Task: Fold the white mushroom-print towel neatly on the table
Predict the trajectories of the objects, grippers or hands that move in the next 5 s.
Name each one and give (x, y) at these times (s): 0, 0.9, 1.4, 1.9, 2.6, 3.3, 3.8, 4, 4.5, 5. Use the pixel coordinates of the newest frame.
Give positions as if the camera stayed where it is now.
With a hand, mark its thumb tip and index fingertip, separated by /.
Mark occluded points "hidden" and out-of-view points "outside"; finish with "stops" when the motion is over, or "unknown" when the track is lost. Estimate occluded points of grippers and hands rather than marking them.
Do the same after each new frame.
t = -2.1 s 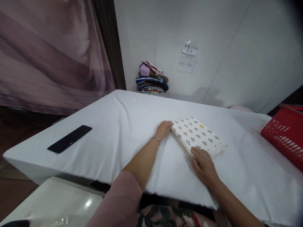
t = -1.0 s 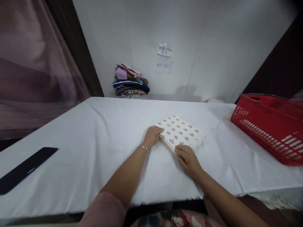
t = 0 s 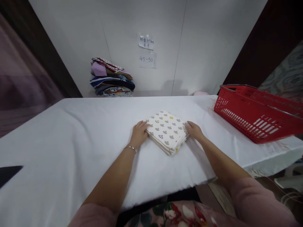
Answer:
white mushroom-print towel: (166, 131) (169, 125) stops
right hand: (185, 126)/(185, 123) (188, 120)/(188, 118) (186, 141)/(182, 137) (186, 140)/(182, 137) (186, 140)/(183, 136) (185, 138)/(181, 135) (185, 146)/(181, 139) (185, 146)/(180, 139) (171, 134)/(169, 127) (164, 127)/(163, 122)

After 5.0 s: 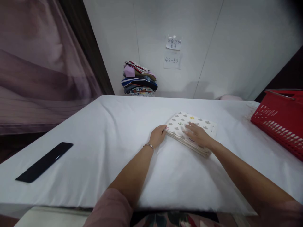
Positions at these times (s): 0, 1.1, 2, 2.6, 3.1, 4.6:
white mushroom-print towel: (190, 131) (191, 129) (188, 133) (180, 137) stops
left hand: (164, 131)/(167, 126) (166, 130)/(170, 128) (166, 131)/(165, 124) (162, 141)/(159, 132) (172, 136)/(167, 129) (170, 124)/(166, 119)
right hand: (185, 132)/(184, 126) (173, 124)/(173, 119) (201, 132)/(207, 125) (191, 132)/(191, 124) (184, 134)/(184, 128) (200, 138)/(204, 131)

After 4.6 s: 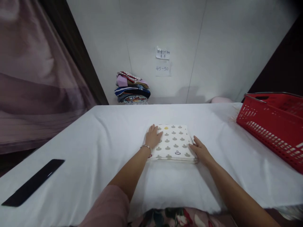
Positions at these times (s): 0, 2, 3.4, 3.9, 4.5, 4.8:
white mushroom-print towel: (172, 142) (163, 139) (163, 144) (162, 144) (164, 143) (161, 138)
left hand: (161, 132)/(158, 127) (160, 165)/(167, 154) (141, 140)/(141, 144) (142, 140)/(138, 140) (149, 140)/(141, 141) (148, 134)/(137, 133)
right hand: (190, 144)/(193, 136) (180, 135)/(179, 134) (175, 138)/(175, 129) (171, 143)/(169, 137) unknown

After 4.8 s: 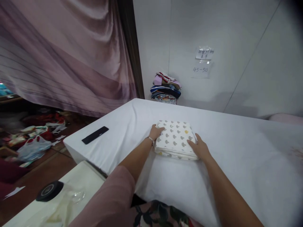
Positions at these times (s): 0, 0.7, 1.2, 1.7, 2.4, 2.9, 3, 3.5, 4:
white mushroom-print towel: (175, 138) (175, 139) (174, 139) (174, 137) (182, 139) (178, 154) (175, 154) stops
left hand: (165, 130)/(156, 126) (162, 141)/(157, 138) (160, 147)/(155, 140) (161, 140)/(162, 140) (161, 145)/(156, 130) (153, 120)/(153, 118) (158, 125)/(156, 126) (157, 136)/(153, 132) (157, 136)/(154, 132)
right hand: (189, 141)/(196, 135) (190, 141)/(196, 135) (181, 147)/(181, 140) (169, 156)/(166, 141) (191, 142)/(192, 130) (203, 138)/(197, 137) (197, 144)/(194, 142) (195, 145)/(197, 146) (192, 143)/(193, 144)

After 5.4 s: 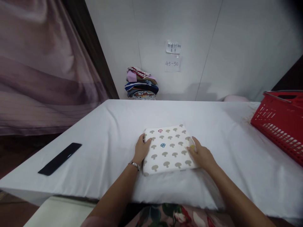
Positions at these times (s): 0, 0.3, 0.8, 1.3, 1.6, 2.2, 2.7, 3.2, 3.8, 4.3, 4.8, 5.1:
white mushroom-print towel: (169, 149) (169, 150) (169, 149) (169, 149) (170, 149) (170, 150) (169, 149) (162, 140) (159, 139) (158, 141) (165, 143) (165, 144)
left hand: (150, 139)/(146, 134) (150, 138)/(145, 133) (159, 146)/(157, 138) (160, 144)/(157, 136) (163, 139)/(160, 131) (160, 138)/(158, 132) (154, 135)/(147, 130) (148, 132)/(141, 129) (141, 132)/(134, 128) (138, 138)/(136, 138) (147, 132)/(144, 133) (149, 140)/(145, 139)
right hand: (189, 147)/(193, 138) (190, 147)/(192, 140) (162, 150)/(161, 136) (173, 140)/(176, 130) (171, 137)/(174, 128) (175, 132)/(176, 126) (186, 146)/(189, 136) (182, 148)/(188, 138) (181, 150)/(180, 142) (169, 129)/(170, 125) (179, 143)/(181, 145) (180, 141)/(182, 142)

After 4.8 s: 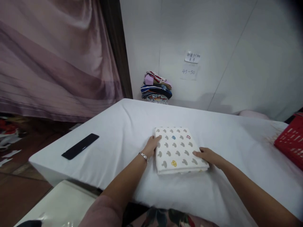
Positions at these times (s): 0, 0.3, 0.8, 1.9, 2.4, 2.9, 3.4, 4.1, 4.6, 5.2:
white mushroom-print towel: (178, 149) (178, 149) (178, 151) (171, 148) (171, 149) (171, 149) (170, 149) (169, 148) (170, 149) (172, 151)
left hand: (162, 135)/(157, 135) (163, 143)/(157, 141) unknown
right hand: (193, 151)/(194, 153) (194, 149)/(195, 150) (191, 144)/(188, 150) (190, 157)/(189, 151) (191, 167)/(188, 159) (187, 170)/(183, 167) (186, 176)/(179, 169) (170, 158)/(167, 148) (170, 155)/(168, 146) (177, 140)/(180, 134)

